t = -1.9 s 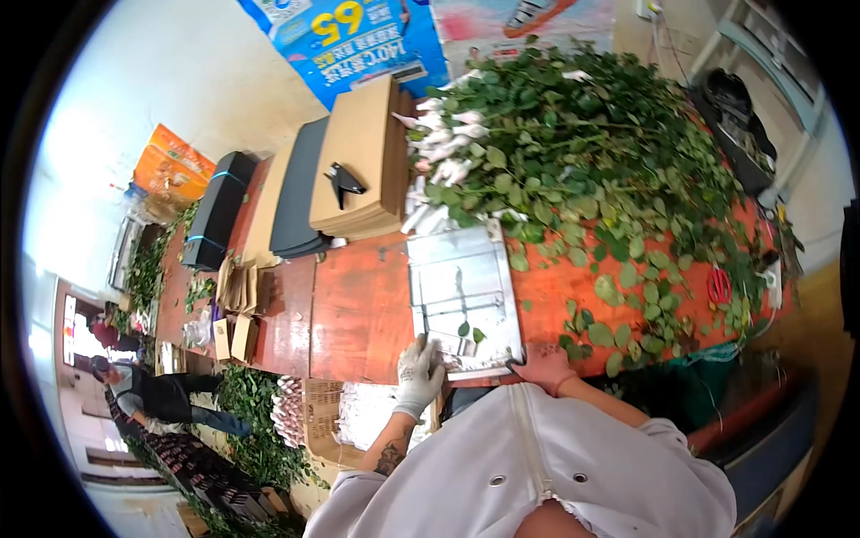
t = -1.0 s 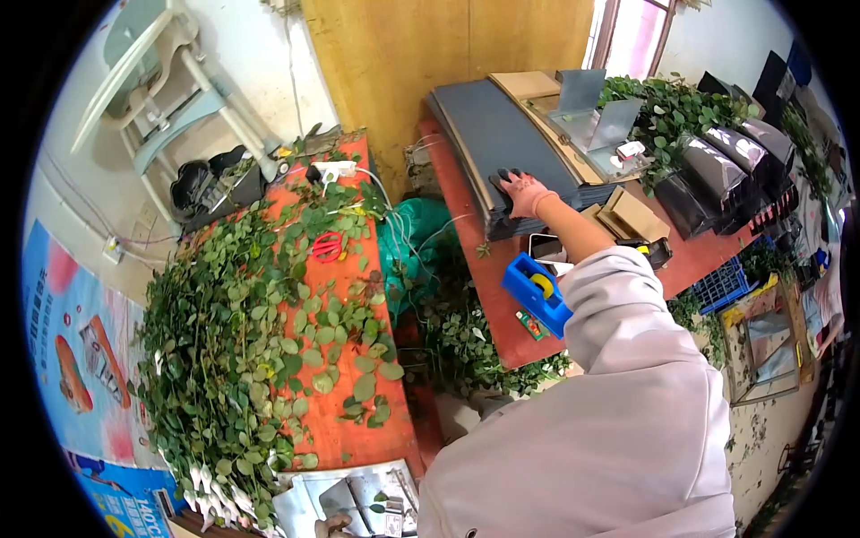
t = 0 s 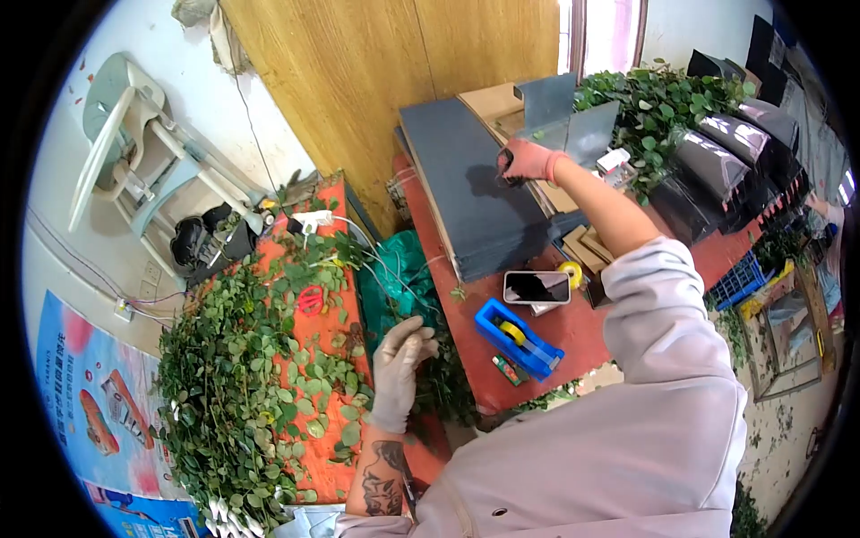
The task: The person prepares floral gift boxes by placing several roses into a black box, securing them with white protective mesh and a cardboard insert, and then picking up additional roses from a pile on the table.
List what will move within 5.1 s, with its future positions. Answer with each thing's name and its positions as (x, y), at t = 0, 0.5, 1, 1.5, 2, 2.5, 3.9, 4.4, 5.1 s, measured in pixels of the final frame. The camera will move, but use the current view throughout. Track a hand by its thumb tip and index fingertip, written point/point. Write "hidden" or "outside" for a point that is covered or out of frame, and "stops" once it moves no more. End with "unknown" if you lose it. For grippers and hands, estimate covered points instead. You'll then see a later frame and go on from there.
black corrugated wrapping sheet: (466, 164) (464, 173) (467, 176) (452, 147) (476, 141) (477, 111) (239, 504) outside (326, 533)
left hand: (414, 336)/(417, 321) (437, 334)/(440, 325) (443, 324)/(446, 317) (417, 325)/(420, 316) (457, 233)/(458, 229) (471, 221)/(450, 199) outside outside outside
right hand: (506, 181)/(499, 175) (483, 245)/(461, 228) (445, 233)/(451, 221) (467, 175)/(468, 165) (492, 154)/(494, 156) (510, 143)/(511, 137) (110, 452)/(91, 439) outside (347, 537)/outside

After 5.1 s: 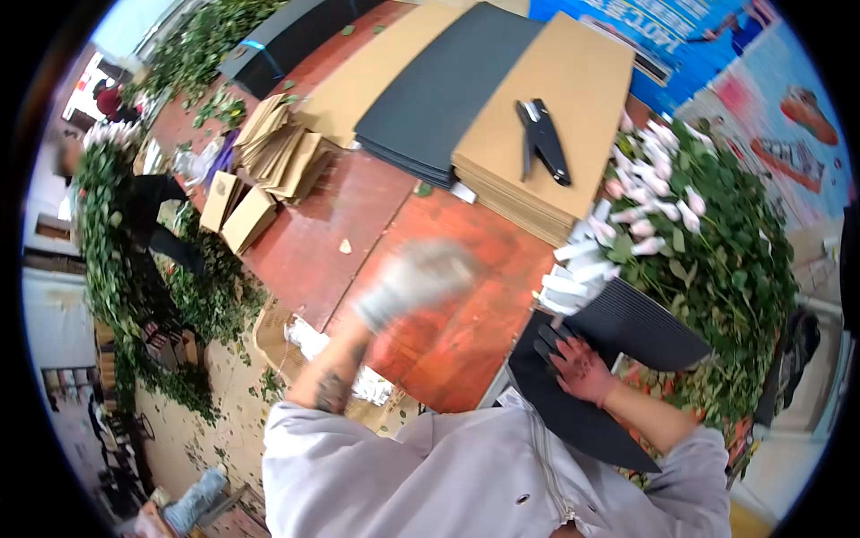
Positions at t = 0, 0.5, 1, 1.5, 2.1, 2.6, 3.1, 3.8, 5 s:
black corrugated wrapping sheet: (585, 360) (584, 364) (592, 365) (587, 355) (587, 340) (614, 401) stops
large fanned pile of cardboard cards: (282, 148) (287, 155) (321, 192) (389, 239) stops
small stack of cardboard cards: (249, 219) (249, 219) (249, 219) (249, 219) (272, 216) (275, 221) stops
brown cardboard card: hidden hidden hidden hidden hidden (355, 288) (562, 350) (530, 326) (722, 404)
brown cardboard card: hidden hidden hidden hidden hidden (392, 133) (603, 353) hidden (327, 286)
left hand: (466, 273)/(467, 263) (271, 108)/(254, 102) (313, 151)/(299, 142) (277, 194)/(249, 184) (287, 227)/(253, 216) (358, 328)/(263, 229) (479, 465)/(512, 335) (505, 484)/(400, 395) (386, 385)/(361, 339)
right hand: (558, 374)/(552, 355) (569, 361)/(559, 346) (568, 365)/(557, 350) (561, 365)/(549, 345) (561, 374)/(556, 347) (633, 431)/(626, 368) (602, 420)/(585, 375) (590, 374)/(600, 329) (712, 425)/(707, 402)

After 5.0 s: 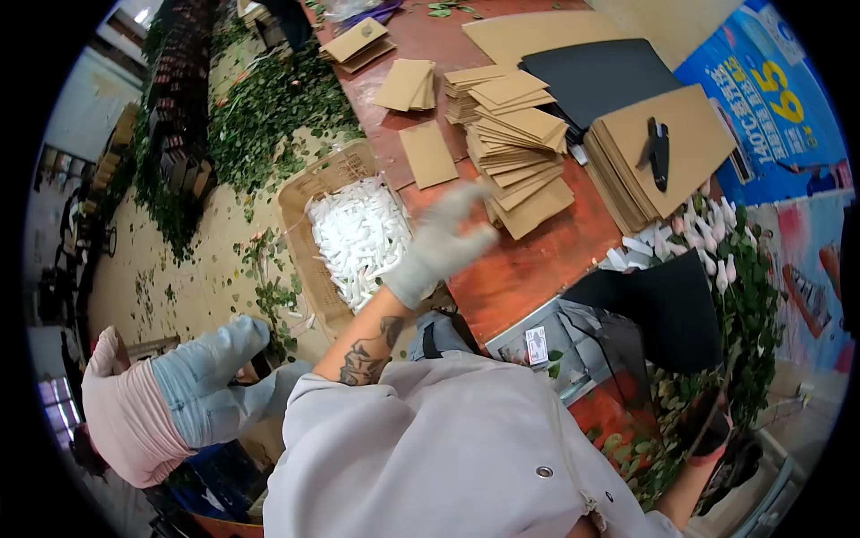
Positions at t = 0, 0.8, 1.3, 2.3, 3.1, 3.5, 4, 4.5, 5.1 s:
black corrugated wrapping sheet: (638, 309) (622, 340) (610, 338) (597, 332) (628, 353) (629, 369) stops
brown cardboard card: (708, 420) (591, 343) (577, 326) (579, 317) (602, 324) (604, 336) stops
bunch of roses in white mesh: hidden hidden hidden hidden hidden (719, 321) (786, 411) (759, 337) hidden
left hand: (493, 236)/(490, 187) (567, 337)/(577, 338) (546, 332)/(564, 334) (561, 327)/(588, 311) (605, 324)/(607, 319) (738, 268)/(727, 256) (730, 287)/(736, 277) (764, 300)/(761, 302) (710, 286)/(712, 272)
right hand: (713, 414)/(713, 393) (614, 356)/(600, 346) (592, 337)/(589, 340) (581, 346)/(600, 325) (714, 422)/(711, 390) (718, 312)/(725, 308) (781, 410)/(796, 409) (757, 322)/(772, 309) unknown

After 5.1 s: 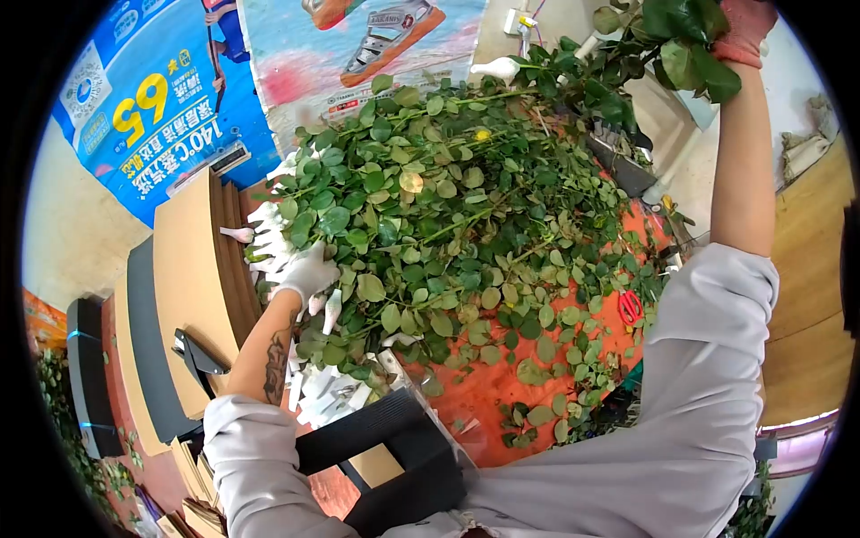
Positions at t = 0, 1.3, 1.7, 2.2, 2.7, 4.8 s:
bunch of roses in white mesh: (645, 56) (509, 170) (446, 201) (428, 266) (455, 224) (787, 255)
open pink rose: hidden hidden hidden hidden (349, 250) (696, 7)
left hand: (333, 265)/(323, 249) (334, 307)/(328, 285) (307, 268)/(305, 260) (293, 245)/(287, 241) (294, 242)/(315, 239) (335, 242)/(331, 207)

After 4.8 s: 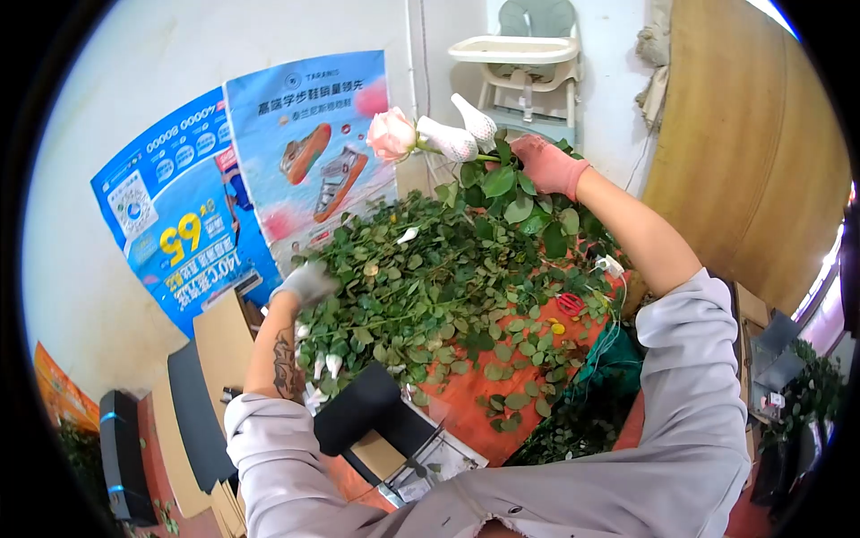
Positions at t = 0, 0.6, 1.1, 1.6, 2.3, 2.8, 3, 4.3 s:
bunch of roses in white mesh: (517, 172) (575, 151) (546, 217) (501, 305) (410, 435) (410, 438) (405, 455) (421, 432)
open pink rose: (394, 136) (316, 234) (550, 403) hidden hidden hidden hidden hidden
left hand: (330, 294)/(325, 280) (323, 213)/(346, 222) (577, 396)/(577, 390) (326, 354)/(320, 354) (380, 470)/(373, 454) (380, 478)/(375, 471) (379, 480)/(377, 471) (392, 476)/(385, 457)
right hand: (511, 174)/(484, 164) (575, 128)/(580, 104) (711, 303)/(705, 283) (509, 301)/(474, 292) (406, 431)/(382, 420) (409, 432)/(391, 432) (411, 444)/(405, 443) (366, 189)/(360, 183)

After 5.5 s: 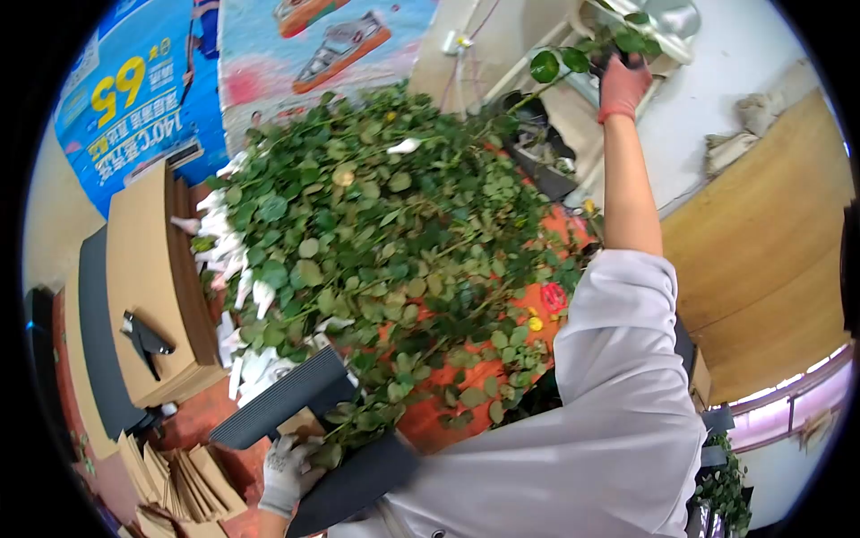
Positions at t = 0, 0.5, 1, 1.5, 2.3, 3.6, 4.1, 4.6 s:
bunch of roses in white mesh: (360, 420) (356, 431) (348, 438) (359, 419) (356, 420) (348, 428) (330, 431) (338, 439)
single rose in white mesh: (591, 54) (340, 409) (345, 415) hidden hidden hidden hidden hidden
single rose in white mesh: hidden hidden hidden (329, 292) (365, 280) (342, 403) hidden hidden
left hand: (325, 473)/(319, 446) (320, 469)/(302, 447) (320, 468)/(309, 435) (322, 469)/(309, 433) (320, 468)/(312, 440) (316, 463)/(306, 436) (306, 469)/(298, 454) (300, 479)/(298, 478)
right hand: (614, 52)/(615, 49) (365, 378)/(343, 383) (355, 411)/(336, 412) (348, 276)/(336, 259) (461, 248)/(456, 221) (388, 429)/(355, 419) (344, 457)/(324, 443) (346, 450)/(334, 442)

